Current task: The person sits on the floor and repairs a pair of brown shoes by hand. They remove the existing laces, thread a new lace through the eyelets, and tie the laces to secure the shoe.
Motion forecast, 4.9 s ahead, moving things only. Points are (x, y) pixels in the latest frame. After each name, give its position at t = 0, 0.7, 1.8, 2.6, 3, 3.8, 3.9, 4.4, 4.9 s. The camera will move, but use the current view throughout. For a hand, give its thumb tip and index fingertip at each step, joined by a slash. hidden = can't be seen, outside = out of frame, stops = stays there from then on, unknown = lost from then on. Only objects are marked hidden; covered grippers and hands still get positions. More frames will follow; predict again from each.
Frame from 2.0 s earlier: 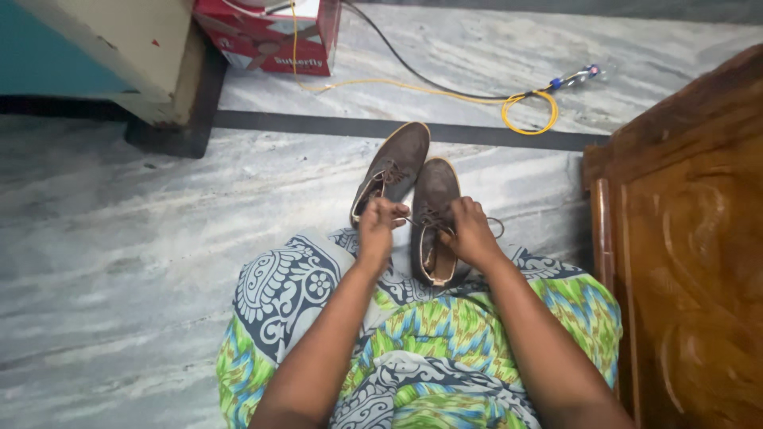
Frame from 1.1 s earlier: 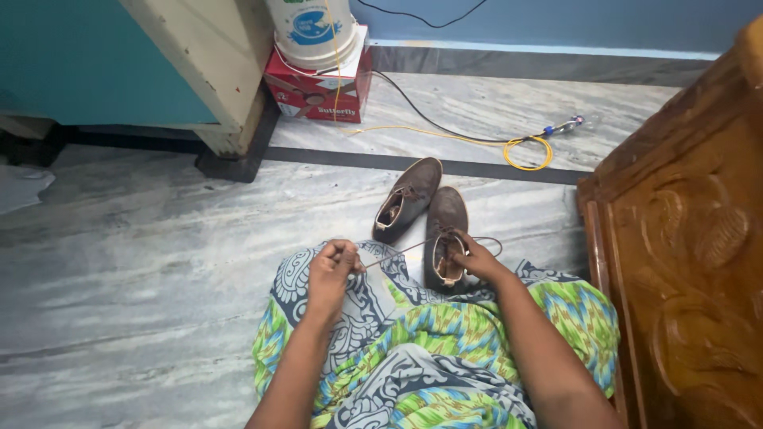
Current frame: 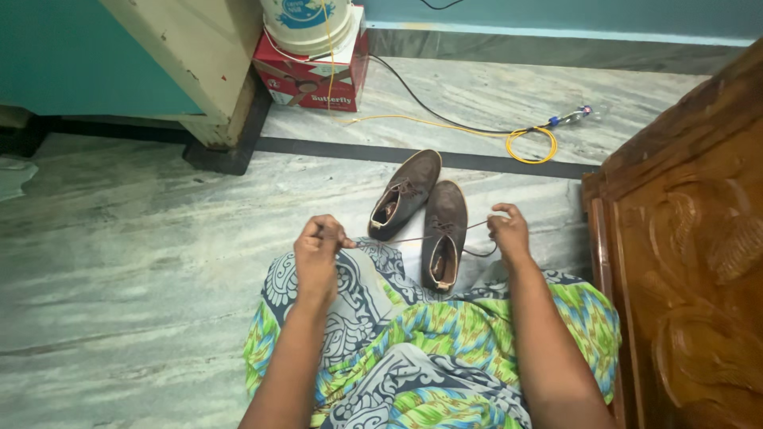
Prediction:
brown shoe: (444, 236) (444, 236) (453, 222) (457, 224) (459, 225) (461, 225) (461, 223) (462, 215) (459, 216)
brown shoelace: (441, 232) (442, 226) (459, 218) (483, 213) (502, 220) (505, 201) (505, 197) (485, 214) (466, 210)
left hand: (334, 221)/(339, 226) (320, 201)/(325, 206) (442, 230)/(440, 219) (439, 238)/(444, 226) (441, 239)/(450, 223) (479, 234)/(476, 232) (480, 228)/(480, 227) (464, 224)/(463, 209) (452, 205)/(453, 206)
right hand: (489, 219)/(493, 209) (544, 209)/(544, 201) (468, 222)/(466, 212) (518, 194)/(515, 196) (547, 206)/(555, 185) (574, 191)/(575, 167) (571, 188)/(576, 158) (499, 195)/(500, 189) (470, 210)/(472, 205)

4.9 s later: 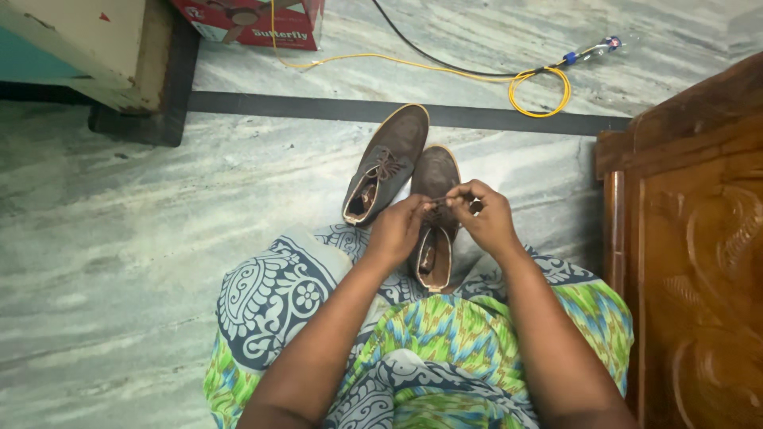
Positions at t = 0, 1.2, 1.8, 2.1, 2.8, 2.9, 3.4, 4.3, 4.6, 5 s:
brown shoe: (435, 218) (438, 219) (438, 217) (440, 216) (429, 235) (429, 238) (431, 265) stops
brown shoelace: (444, 207) (440, 214) (440, 208) (439, 207) (392, 249) (384, 262) (409, 237) (446, 211) (436, 223) (423, 238)
left hand: (426, 206)/(427, 204) (414, 233)/(412, 227) (420, 224)/(414, 231) (414, 221)/(416, 220) (252, 238)/(260, 234) (235, 265)/(245, 260) (235, 292)/(242, 282) (367, 235)/(363, 230) (328, 241)/(327, 233) (220, 263)/(215, 249)
right hand: (449, 203)/(451, 197) (434, 231)/(430, 227) (426, 235)/(425, 227) (428, 235)/(432, 222) (435, 233)/(437, 205) (434, 233)/(438, 205) (453, 217)/(462, 221) (542, 214)/(533, 215) (551, 203)/(539, 207) (581, 207)/(573, 211)

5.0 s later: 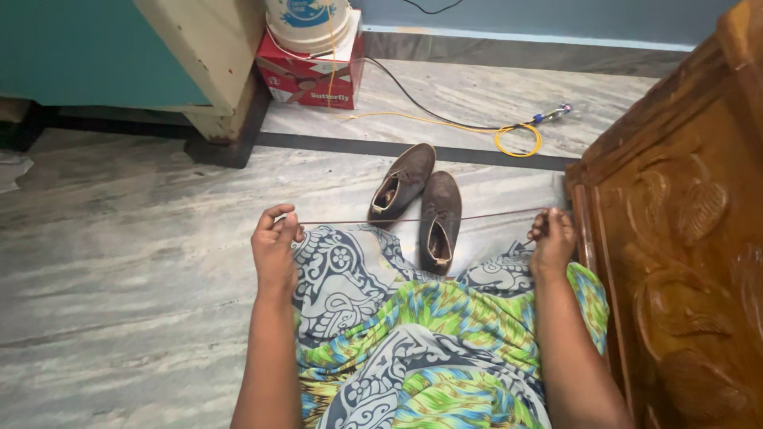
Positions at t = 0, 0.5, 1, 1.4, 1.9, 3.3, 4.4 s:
brown shoelace: (435, 218) (429, 218) (426, 223) (432, 218) (426, 226) (451, 224) (461, 227)
left hand: (298, 215)/(294, 208) (344, 192)/(342, 185) (393, 243)/(397, 232) (415, 229)/(424, 212) (397, 242)/(396, 239) (445, 227)/(442, 215) (425, 224)/(424, 212)
right hand: (551, 209)/(545, 213) (446, 242)/(456, 215) (446, 239)/(448, 221) (459, 242)/(452, 224) (457, 239)/(453, 227) (453, 236)/(454, 229) (558, 206)/(556, 214)

